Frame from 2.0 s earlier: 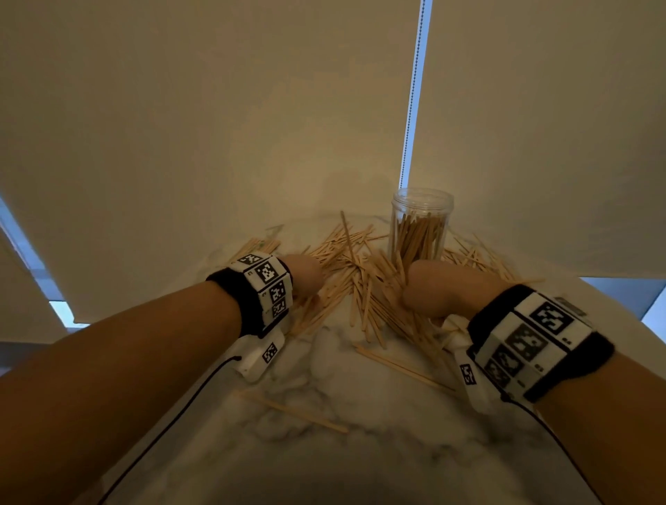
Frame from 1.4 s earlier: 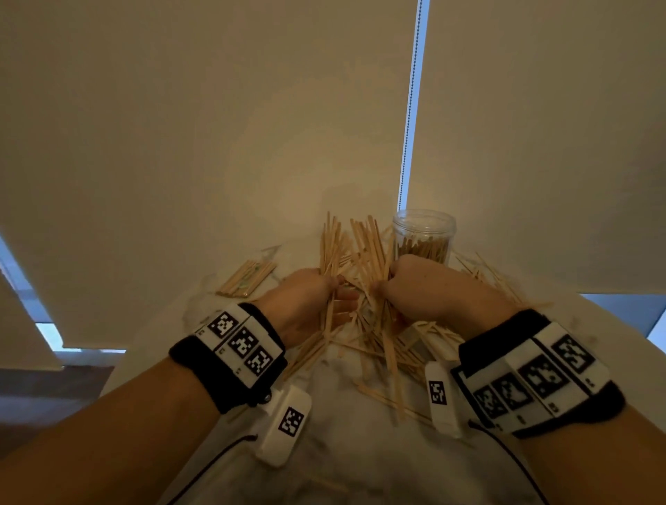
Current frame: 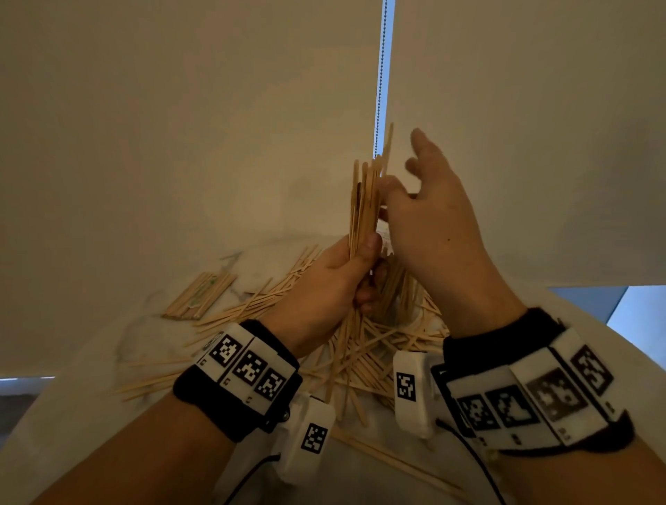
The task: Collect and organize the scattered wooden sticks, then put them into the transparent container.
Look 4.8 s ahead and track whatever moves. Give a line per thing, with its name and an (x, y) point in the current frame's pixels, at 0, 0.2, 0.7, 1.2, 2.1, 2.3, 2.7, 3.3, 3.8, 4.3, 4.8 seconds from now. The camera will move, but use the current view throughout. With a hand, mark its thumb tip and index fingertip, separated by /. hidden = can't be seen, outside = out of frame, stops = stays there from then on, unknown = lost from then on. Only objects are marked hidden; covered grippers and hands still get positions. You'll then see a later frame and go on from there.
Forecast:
bundle of wooden sticks: (363, 234) (377, 240) (382, 237) (272, 224) (319, 217) (321, 209) (296, 242) (329, 255) (352, 269) (354, 250) (359, 239)
left hand: (376, 237)/(382, 259) (392, 244)/(394, 262) (399, 249)/(394, 279) (264, 182)/(273, 201) (326, 202)/(356, 213) (340, 206)/(362, 218) (253, 170)/(266, 180) (223, 184)/(253, 187) (361, 223)/(354, 272) (348, 216)/(356, 241) (342, 216)/(350, 230)
right hand: (386, 169)/(415, 124) (403, 152)/(431, 102) (394, 141)/(391, 118) (332, 335)/(332, 318) (317, 238)/(321, 226) (323, 233)/(327, 229) (309, 270)/(322, 275) (349, 274)/(364, 283) (367, 279)/(371, 281) (371, 244)/(377, 243) (369, 237)/(380, 220)

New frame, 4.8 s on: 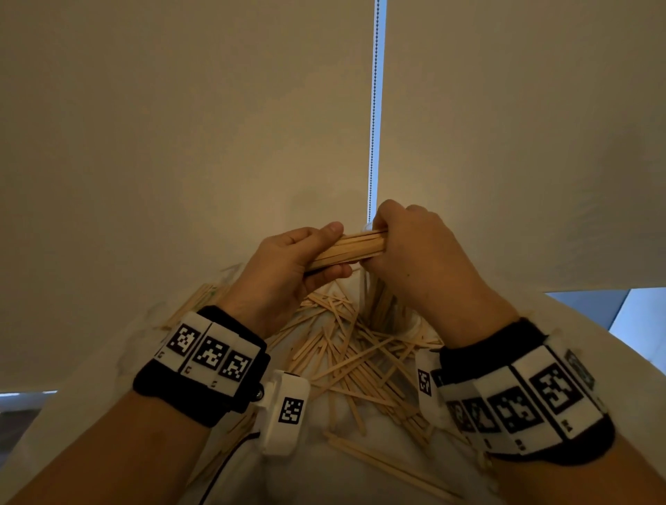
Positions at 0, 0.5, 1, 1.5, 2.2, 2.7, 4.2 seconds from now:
bundle of wooden sticks: (354, 249) (346, 252) (417, 210) (399, 250) (392, 270) hidden hidden
left hand: (336, 227)/(345, 241) (326, 225)/(335, 240) (328, 228)/(341, 241) (416, 267)/(362, 221) (404, 275)/(372, 238) (352, 313)/(324, 310) (274, 345)/(286, 361)
right hand: (363, 247)/(374, 230) (332, 257)/(344, 248) (433, 182)/(450, 232) (388, 221)/(408, 211) (381, 212)/(381, 219) (375, 243)/(399, 267) (360, 410)/(380, 411)

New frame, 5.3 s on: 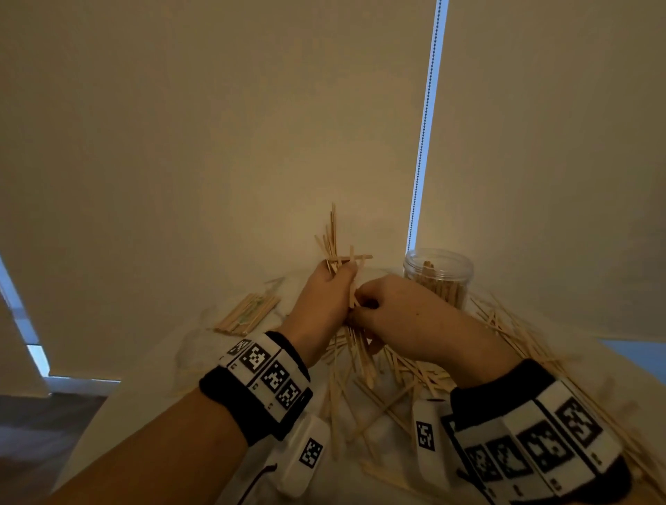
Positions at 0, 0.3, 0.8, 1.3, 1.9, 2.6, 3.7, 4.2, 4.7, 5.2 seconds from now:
bundle of wooden sticks: (346, 292) (352, 294) (364, 271) (426, 269) (396, 274) (346, 242) (355, 244) (405, 217) (379, 241) (358, 259)
left hand: (354, 255)/(362, 262) (363, 263)/(369, 275) (371, 253)/(379, 256) (442, 259)/(442, 286) (400, 241)/(429, 264) (353, 219)/(367, 241) (326, 210)/(349, 213) (390, 241)/(419, 232) (281, 182)/(308, 203) (316, 219)/(322, 207)
right hand: (345, 309)/(355, 326) (359, 310)/(363, 322) (379, 278)/(375, 298) (463, 212)/(448, 195) (407, 245)/(406, 241) (363, 309)/(359, 307) (360, 273)/(368, 298) (400, 235)/(393, 250) (387, 270)/(393, 293) (369, 282)/(373, 308)

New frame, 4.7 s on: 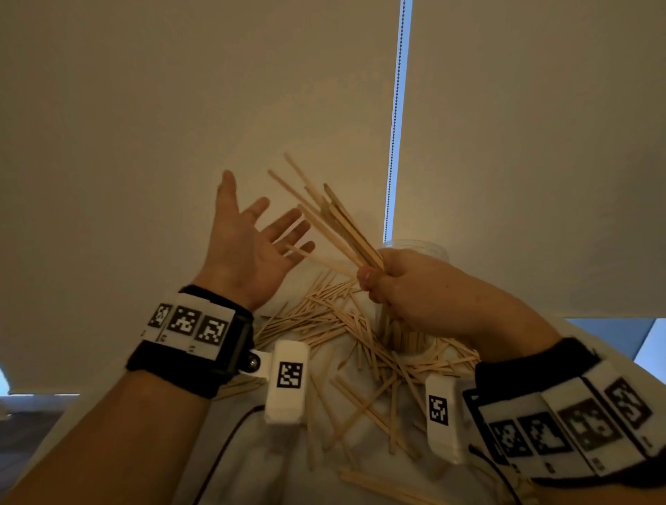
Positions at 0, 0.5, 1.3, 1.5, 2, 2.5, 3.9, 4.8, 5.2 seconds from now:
bundle of wooden sticks: (349, 234) (327, 254) (331, 254) (337, 257) (348, 283) (354, 282) (373, 255) (415, 256) (412, 261)
left hand: (238, 174)/(273, 196) (281, 213)/(287, 200) (288, 216)/(313, 214) (302, 217)/(319, 205) (320, 226)/(341, 229) (349, 231)/(378, 266) (354, 227)/(362, 250) (436, 278)/(383, 240) (435, 280)/(388, 243)
right hand: (358, 264)/(365, 288) (339, 278)/(344, 306) (332, 279)/(350, 309) (344, 282)/(356, 311) (364, 308)/(370, 329) (351, 298)/(350, 290) (396, 214)/(396, 255) (409, 229)/(428, 235) (399, 228)/(423, 235)

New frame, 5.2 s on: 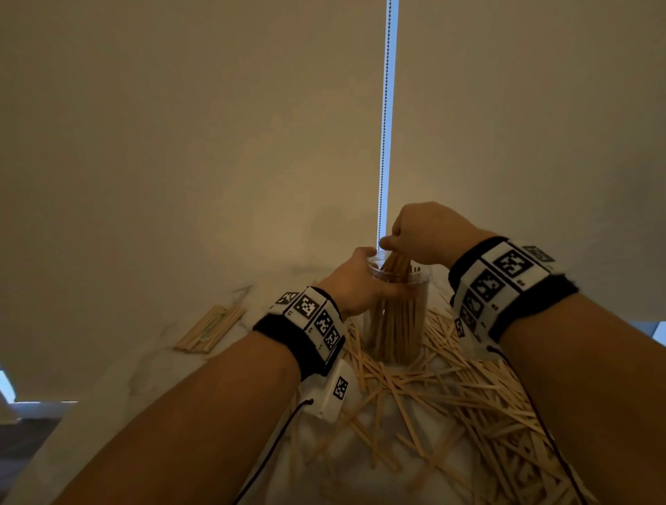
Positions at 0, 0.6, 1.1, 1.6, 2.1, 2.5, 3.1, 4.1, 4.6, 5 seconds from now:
bundle of wooden sticks: (395, 273) (396, 305) hidden hidden hidden hidden hidden hidden hidden hidden
bundle of wooden sticks: hidden hidden hidden hidden hidden outside (536, 493) (437, 477) (418, 449) (381, 385)
left hand: (418, 292)/(375, 253) (410, 309)/(376, 262) outside outside (368, 421)/(363, 468) (337, 370)/(354, 385) (349, 421)/(282, 443) (326, 440)/(312, 421) (300, 413)/(277, 421) unknown
right hand: (383, 240)/(406, 247) (384, 240)/(389, 253) (456, 384)/(477, 382) outside outside (462, 426)/(491, 451) (501, 444)/(568, 478) (412, 488)/(439, 493) (412, 443)/(420, 458) unknown

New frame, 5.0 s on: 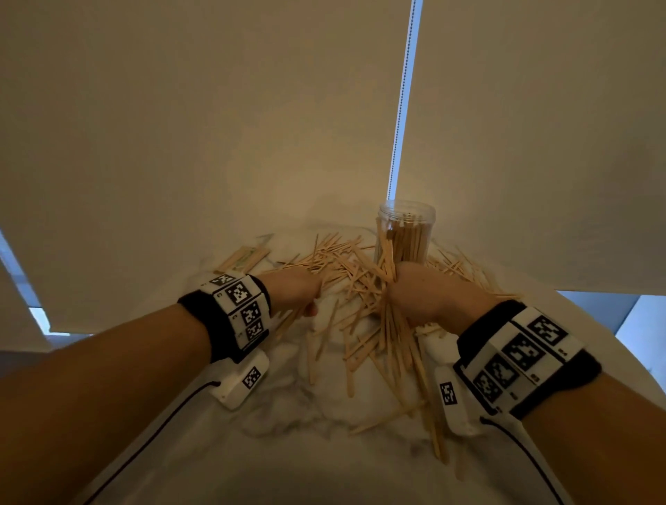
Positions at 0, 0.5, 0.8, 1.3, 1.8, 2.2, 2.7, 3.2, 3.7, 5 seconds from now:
bundle of wooden sticks: (390, 282) (361, 230) (346, 220) (325, 209) (330, 197) (358, 198) (397, 202) (391, 217) (378, 226) (377, 215)

